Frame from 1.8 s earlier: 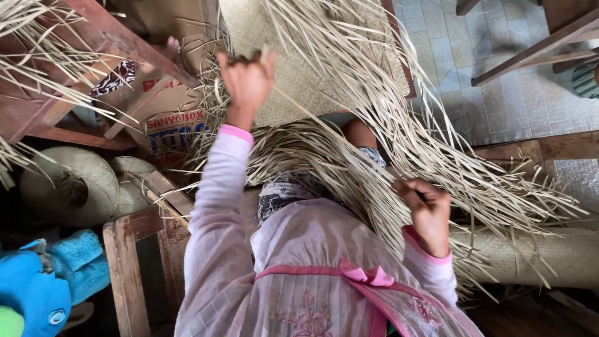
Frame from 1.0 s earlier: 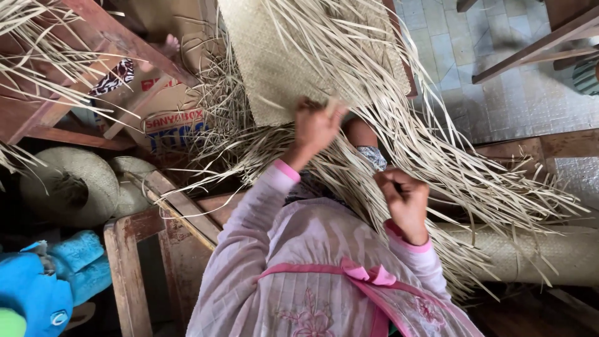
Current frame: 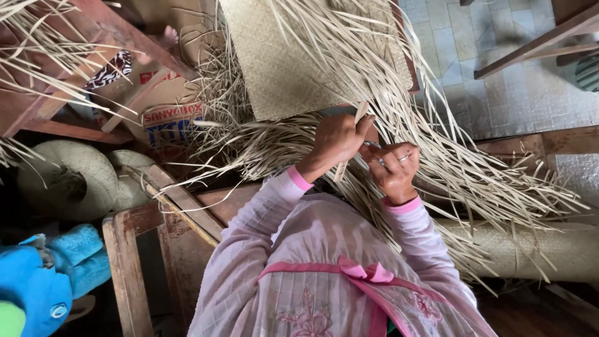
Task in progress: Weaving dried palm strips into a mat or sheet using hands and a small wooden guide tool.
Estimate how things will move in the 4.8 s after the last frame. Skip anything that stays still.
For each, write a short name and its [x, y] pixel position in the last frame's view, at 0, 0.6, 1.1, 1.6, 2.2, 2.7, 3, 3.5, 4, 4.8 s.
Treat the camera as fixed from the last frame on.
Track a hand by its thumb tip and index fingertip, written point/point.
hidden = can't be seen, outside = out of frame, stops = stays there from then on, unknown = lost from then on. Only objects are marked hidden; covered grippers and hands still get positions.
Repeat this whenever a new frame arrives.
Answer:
small flat wooden tool: [352, 139] [275, 106] [315, 135] [333, 120] [355, 102] [305, 37] [382, 166] [343, 90] [340, 67] [367, 102]
dried palm strip: [366, 142] [385, 142] [354, 147] [373, 112] [368, 141] [358, 119] [390, 173] [369, 148] [363, 122] [361, 121]
left hand: [372, 118]/[352, 139] [286, 82]/[283, 110] [336, 119]/[323, 123] [368, 54]/[338, 69] [377, 103]/[364, 112] [314, 36]/[310, 38] [395, 163]/[393, 153] [361, 85]/[354, 87] [352, 73]/[336, 87] [361, 55]/[346, 56]
right hand: [365, 146]/[365, 152] [487, 182]/[505, 180] [359, 154]/[358, 156] [387, 143]/[380, 148] [381, 156]/[375, 164] [402, 174]/[399, 189] [392, 163]/[391, 171] [386, 181]/[382, 190] [402, 164]/[418, 155] [378, 148]/[367, 149]

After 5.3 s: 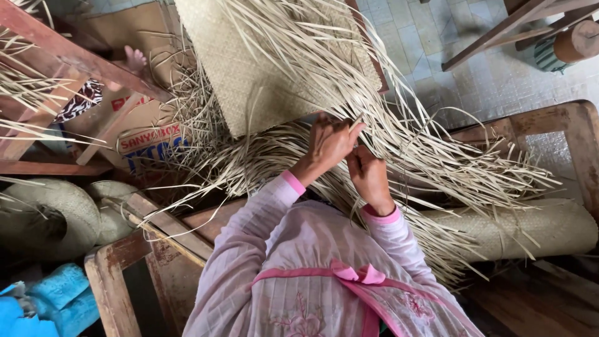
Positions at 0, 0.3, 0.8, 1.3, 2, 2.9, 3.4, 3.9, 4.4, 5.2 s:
small flat wooden tool: [356, 124] [316, 95] [268, 84] [338, 134] [286, 75] [327, 96] [332, 108] [358, 121] [310, 81] [378, 188]
dried palm strip: [356, 142] [340, 145] [367, 144] [357, 138] [340, 120] [363, 143] [344, 142] [359, 151] [348, 159] [373, 194]
left hand: [359, 127]/[352, 129] [328, 91]/[314, 103] [253, 44]/[271, 69] [356, 116]/[353, 131] [303, 71]/[290, 84] [338, 97]/[329, 117] [341, 107]/[328, 115] [364, 124]/[350, 132] [318, 84]/[305, 93] [390, 190]/[387, 176]
right hand: [349, 156]/[348, 161] [361, 174]/[358, 177] [409, 170]/[403, 168] [368, 148]/[361, 155] [390, 154]/[391, 163] [390, 172]/[394, 175] [397, 163]/[411, 143] [358, 163]/[355, 169] [377, 194]/[375, 201] [384, 185]/[385, 189]

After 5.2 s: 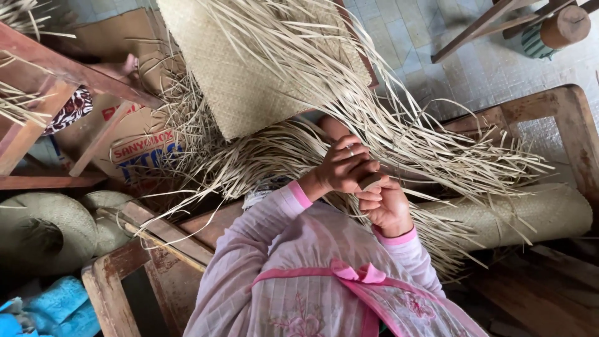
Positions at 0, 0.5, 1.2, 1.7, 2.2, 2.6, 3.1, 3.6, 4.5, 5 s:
small flat wooden tool: [371, 181] [318, 94] [374, 160] [353, 133] [267, 84] [331, 124] [221, 68] [344, 138] [204, 116] [321, 148]
dried palm strip: [367, 187] [349, 158] [376, 172] [354, 161] [328, 149] [358, 151] [308, 113] [352, 152] [301, 141] [336, 156]
left hand: [383, 182]/[379, 168] [335, 86]/[324, 87] [386, 162]/[373, 161] [364, 131]/[352, 136] [271, 69]/[263, 86] [341, 124]/[351, 119] [232, 75]/[232, 51] [360, 134]/[344, 142] [198, 84]/[197, 104] [329, 148]/[336, 147]
right hand: [378, 178]/[379, 182] [368, 193]/[364, 196] [368, 178]/[369, 186] [359, 176]/[359, 186] [391, 203]/[385, 206] [360, 153]/[357, 154] [387, 162]/[380, 159] [353, 159]/[351, 163] [400, 174]/[392, 176] [343, 159]/[341, 163]

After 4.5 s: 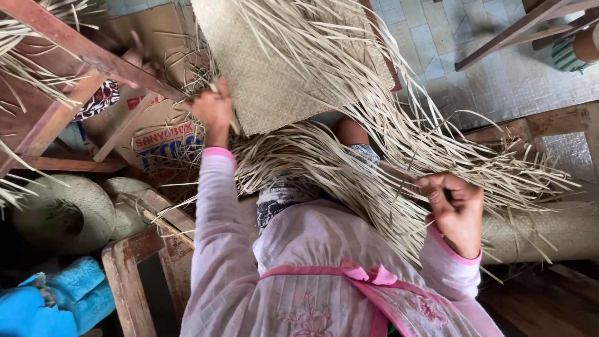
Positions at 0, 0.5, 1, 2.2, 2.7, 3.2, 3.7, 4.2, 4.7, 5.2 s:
small flat wooden tool: [227, 110] [344, 148] hidden [265, 84] [340, 168] [273, 139] [318, 161] [317, 175] [255, 140] [255, 87]
dried palm strip: [323, 140] [359, 157] [346, 121] [341, 127] [368, 155] [380, 159] [363, 152] [380, 154] [373, 154] [340, 128]
left hand: [224, 79]/[221, 98] [351, 148]/[358, 147] [296, 84]/[294, 87] [274, 73]/[270, 75] [338, 121]/[344, 117] [265, 110]/[268, 111] [333, 122]/[334, 119] [325, 134]/[328, 142] [259, 122]/[260, 131] [273, 87]/[266, 88]
right hand: [423, 178]/[415, 180] [365, 160]/[363, 163] [398, 159]/[396, 157] [411, 171]/[405, 172] [390, 160]/[383, 164] [399, 160]/[392, 164] [391, 161]/[383, 167] [398, 154]/[390, 160] [386, 155]/[378, 160] [396, 164]/[392, 162]

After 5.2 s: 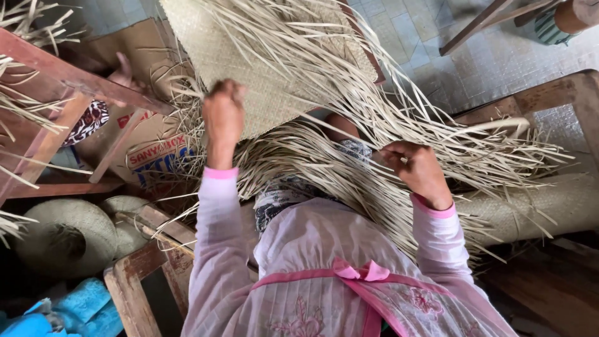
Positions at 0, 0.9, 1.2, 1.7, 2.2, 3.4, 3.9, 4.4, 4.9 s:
small flat wooden tool: [234, 94] [304, 111] [253, 105] [324, 131] [356, 147] [336, 134] [303, 114] [338, 135] [259, 126]
dried palm strip: [323, 124] [344, 146] [333, 147] [352, 153] [364, 151] [355, 153] [347, 140] [353, 157] [345, 149]
left hand: [252, 91]/[245, 93] [323, 104]/[309, 120] [261, 82]/[256, 99] [341, 127]/[328, 136] [372, 144]/[356, 147] [358, 127]/[341, 139] [322, 106]/[315, 109] [356, 125]/[345, 131] [270, 93]/[257, 108]
right hand: [383, 154]/[379, 153] [372, 168]/[368, 177] [409, 180]/[403, 188] [364, 160]/[359, 161] [364, 159]/[364, 161] [369, 159]/[365, 160] [378, 155]/[373, 154] [367, 166]/[364, 172] [422, 178]/[417, 187]

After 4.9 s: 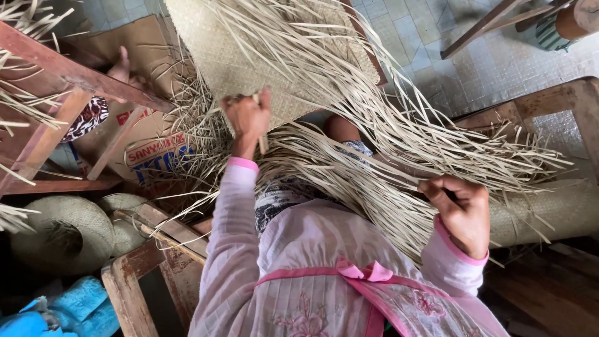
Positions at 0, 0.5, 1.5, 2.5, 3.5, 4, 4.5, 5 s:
small flat wooden tool: [260, 124] [329, 147] [299, 111] [344, 167] [334, 106] [279, 99] [362, 127] [284, 112]
dried palm strip: [346, 150] [356, 149] [347, 147] [373, 137] [344, 142] [345, 119] [363, 151] [347, 144]
left hand: [272, 91]/[259, 106] [352, 126]/[342, 133] [316, 103]/[305, 115] [369, 139]/[367, 151] [347, 103]/[331, 115] [290, 67]/[293, 80] [373, 119]/[356, 127] [295, 86]/[291, 96]
right hand: [423, 180]/[417, 190] [367, 157]/[364, 157] [387, 174]/[384, 178] [388, 142]/[387, 127] [358, 159]/[356, 165] [382, 165]/[380, 171] [363, 159]/[365, 171] [380, 159]/[371, 160]

